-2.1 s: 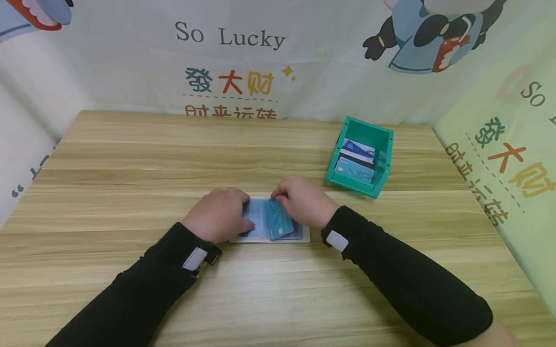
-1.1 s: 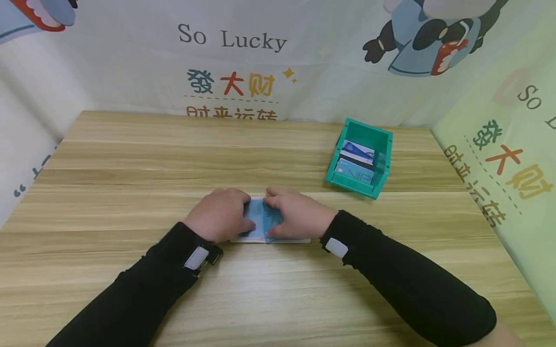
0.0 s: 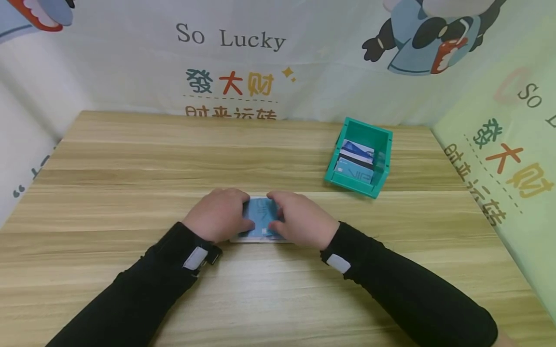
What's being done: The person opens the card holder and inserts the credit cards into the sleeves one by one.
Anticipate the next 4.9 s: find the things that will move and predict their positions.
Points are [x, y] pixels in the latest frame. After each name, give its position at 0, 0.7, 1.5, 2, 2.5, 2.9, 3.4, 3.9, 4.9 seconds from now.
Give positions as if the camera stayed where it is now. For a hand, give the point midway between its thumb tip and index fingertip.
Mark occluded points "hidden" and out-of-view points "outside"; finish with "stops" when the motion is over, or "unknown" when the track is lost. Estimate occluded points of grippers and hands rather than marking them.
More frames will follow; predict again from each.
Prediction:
right hand: [262, 208] [255, 210] [255, 209] [256, 209] [311, 170] [339, 164] stops

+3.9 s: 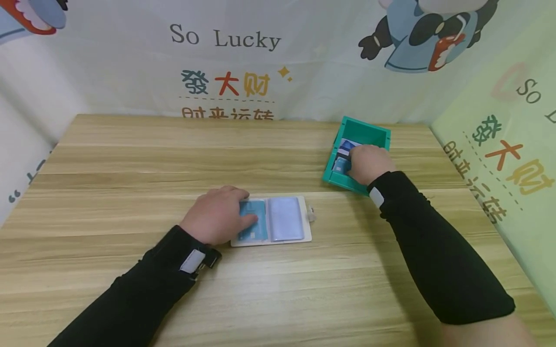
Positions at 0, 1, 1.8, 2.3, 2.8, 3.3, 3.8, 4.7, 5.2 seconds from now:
teal VIP card: [344, 167] [346, 166] [351, 164] [342, 169] [301, 190] [280, 204] [264, 207] [262, 216] [263, 216]
left hand: [248, 204] [249, 204] [250, 203] [254, 197] [265, 191] [264, 189] [254, 191] [252, 198] [253, 199]
right hand: [340, 168] [341, 164] [345, 155] [336, 156] [300, 169] [282, 187] [284, 195] [285, 202] [284, 203]

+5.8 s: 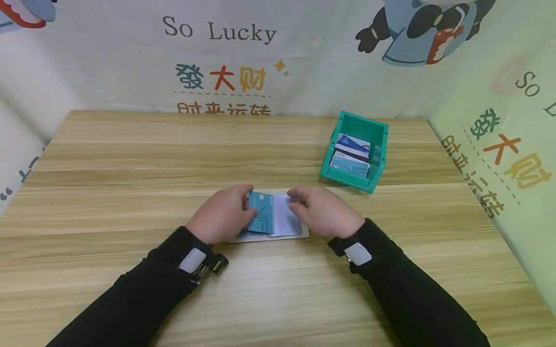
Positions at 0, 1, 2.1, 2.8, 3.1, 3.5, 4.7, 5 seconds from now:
teal VIP card: [260, 213] [267, 214] [282, 215] [283, 215] [282, 215] [283, 215] [282, 214] [277, 211]
left hand: [251, 197] [255, 199] [266, 201] [268, 201] [268, 201] [268, 201] [270, 201] [274, 198]
right hand: [281, 200] [285, 195] [286, 193] [287, 191] [287, 191] [285, 191] [285, 185] [280, 186]

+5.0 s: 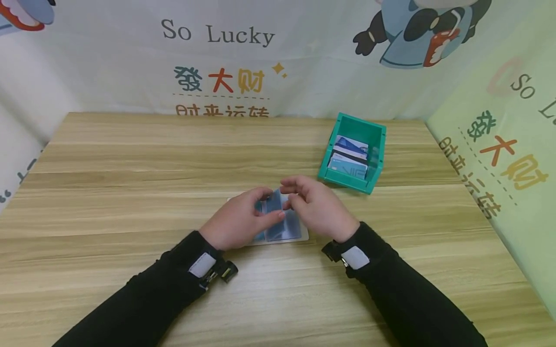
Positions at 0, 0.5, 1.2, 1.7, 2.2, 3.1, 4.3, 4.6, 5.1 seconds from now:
teal VIP card: [275, 213] [268, 211] [258, 213] [251, 217] stops
left hand: [273, 200] [263, 195] [251, 192] [250, 198] [247, 202] [249, 209] stops
right hand: [278, 188] [271, 200] [270, 208] [270, 208] [270, 209] [333, 161] stops

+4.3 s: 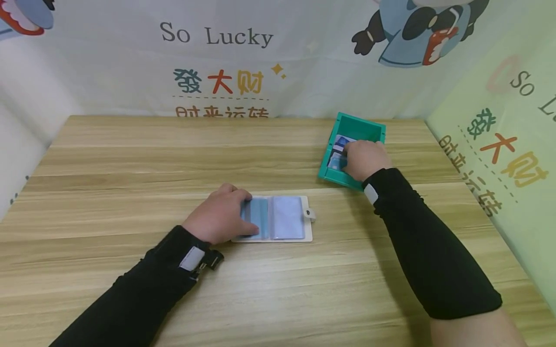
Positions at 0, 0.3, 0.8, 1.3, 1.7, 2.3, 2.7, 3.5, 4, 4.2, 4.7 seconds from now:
teal VIP card: [342, 164] [342, 164] [341, 163] [340, 163] [348, 156] [343, 153] [315, 159] [298, 182] [287, 203] [285, 204] [280, 208]
right hand: [335, 163] [336, 163] [336, 162] [334, 156] [339, 143] [339, 135] [317, 153] [298, 176] [286, 196] [284, 198] [279, 202]

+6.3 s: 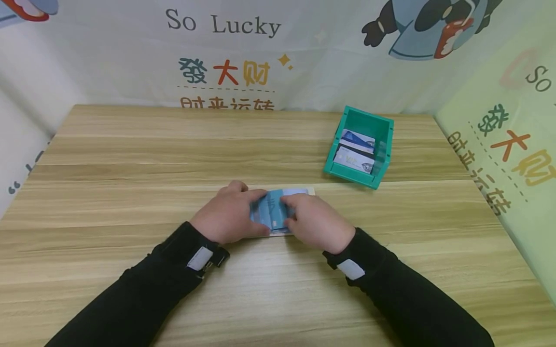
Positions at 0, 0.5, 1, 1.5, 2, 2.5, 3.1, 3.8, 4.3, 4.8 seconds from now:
teal VIP card: [279, 209] [270, 212] [267, 212] stops
right hand: [275, 207] [269, 210] [268, 209] [266, 210] [316, 165] [338, 155] [340, 157] [343, 155] [343, 152] [343, 149]

